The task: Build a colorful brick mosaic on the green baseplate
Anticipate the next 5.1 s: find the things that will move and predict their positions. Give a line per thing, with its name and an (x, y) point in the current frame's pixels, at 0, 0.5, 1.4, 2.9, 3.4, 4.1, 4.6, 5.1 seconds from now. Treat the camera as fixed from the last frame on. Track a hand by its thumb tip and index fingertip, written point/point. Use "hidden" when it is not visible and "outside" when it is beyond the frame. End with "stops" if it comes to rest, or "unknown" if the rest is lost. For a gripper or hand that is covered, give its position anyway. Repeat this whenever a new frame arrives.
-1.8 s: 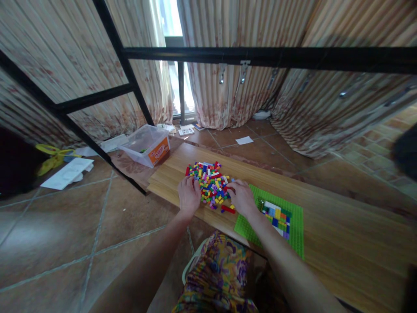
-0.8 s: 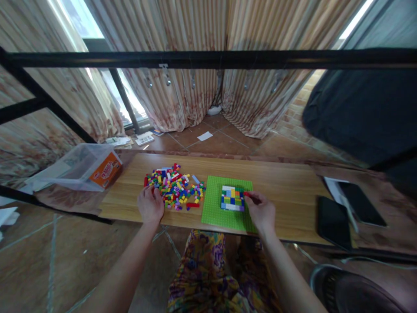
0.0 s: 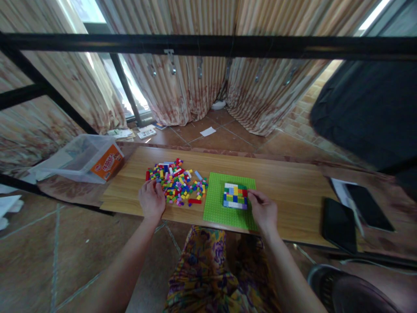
small blue brick: hidden hidden hidden hidden (201, 193) (223, 198) (214, 194) (226, 185)
right hand: (249, 193)/(246, 192) (244, 189)/(245, 188) (250, 194)/(249, 191) (201, 191)/(200, 189) (203, 193)/(203, 190) (225, 200)/(222, 199) (218, 193)/(215, 193) (231, 187)/(228, 188)

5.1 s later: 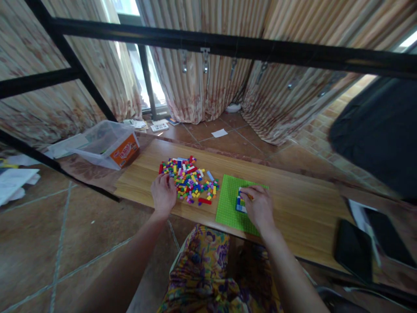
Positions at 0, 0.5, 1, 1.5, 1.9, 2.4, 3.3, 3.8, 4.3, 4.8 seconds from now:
dark blue brick: hidden hidden hidden hidden hidden hidden (226, 193) (227, 200) (248, 197) hidden
right hand: (244, 192)/(240, 193) (247, 190)/(244, 192) (246, 191)/(244, 189) (259, 185)/(256, 184) (218, 192)/(213, 192) (207, 190)/(206, 189) (228, 196)/(224, 187) (230, 199)/(228, 197) (247, 196)/(245, 192) (243, 194)/(239, 195)

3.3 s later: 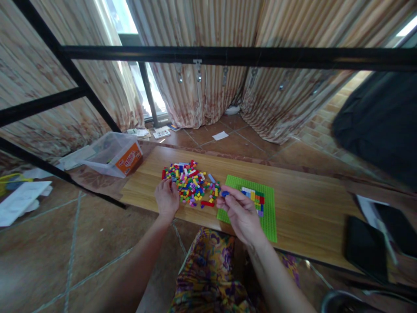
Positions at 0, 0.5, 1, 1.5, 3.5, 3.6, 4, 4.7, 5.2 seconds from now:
dark blue brick: (225, 195) (227, 202) (249, 197) hidden hidden hidden hidden hidden hidden
right hand: (227, 197)/(223, 188) (230, 201)/(229, 198) (248, 197)/(246, 193) (244, 195)/(241, 196) (244, 187)/(245, 187) unknown

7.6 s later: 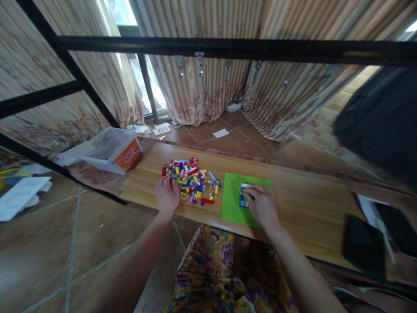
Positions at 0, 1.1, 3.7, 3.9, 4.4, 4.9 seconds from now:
medium red brick: (164, 171) (164, 171) (162, 168) (214, 201) (256, 217) (250, 193)
left hand: (174, 180)/(174, 178) (174, 181)/(174, 178) (167, 171)/(169, 170) (209, 200)/(212, 199) (254, 217)/(253, 218) (236, 190)/(238, 190)
right hand: (245, 193)/(241, 193) (251, 202)/(242, 193) unknown

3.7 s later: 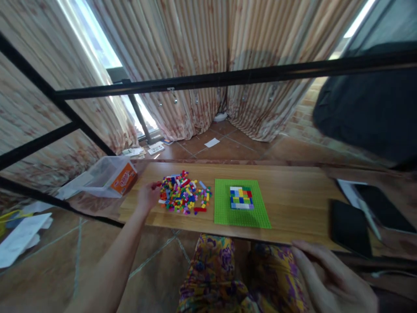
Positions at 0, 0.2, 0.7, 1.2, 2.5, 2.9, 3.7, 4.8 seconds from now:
medium red brick: (155, 186) (205, 209) (243, 217) (237, 196) stops
long red brick: (200, 210) (200, 210) (200, 210) (200, 210) (200, 210) (200, 210) (206, 203) (238, 197)
left hand: (161, 188)/(162, 187) (200, 208)/(204, 207) (242, 217)/(242, 219) (225, 195)/(227, 195) (232, 197)/(232, 193) (224, 198)/(226, 194) (203, 207)/(206, 205) (231, 197)/(234, 198)

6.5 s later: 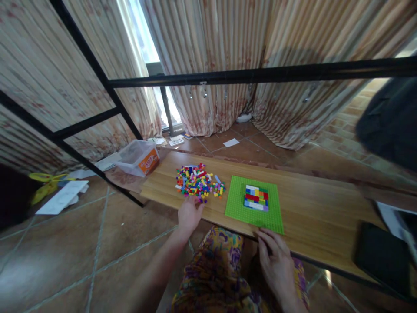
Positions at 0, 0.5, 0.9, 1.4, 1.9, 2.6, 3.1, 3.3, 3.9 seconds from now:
white brick: hidden hidden hidden hidden hidden (212, 174) (268, 204) (270, 202) (263, 198)
left hand: (201, 204)/(199, 202) (203, 198)/(203, 196) (183, 196)/(177, 188) (186, 184)/(176, 179) (186, 184)/(181, 178) (188, 184)/(185, 178) stops
right hand: (259, 240)/(255, 234) (257, 233)/(253, 228) (232, 223)/(227, 220) (222, 199)/(219, 199) (215, 183)/(212, 185) (216, 177)/(210, 175) (269, 206)/(270, 203) (271, 203)/(271, 201) (267, 196)/(266, 198)

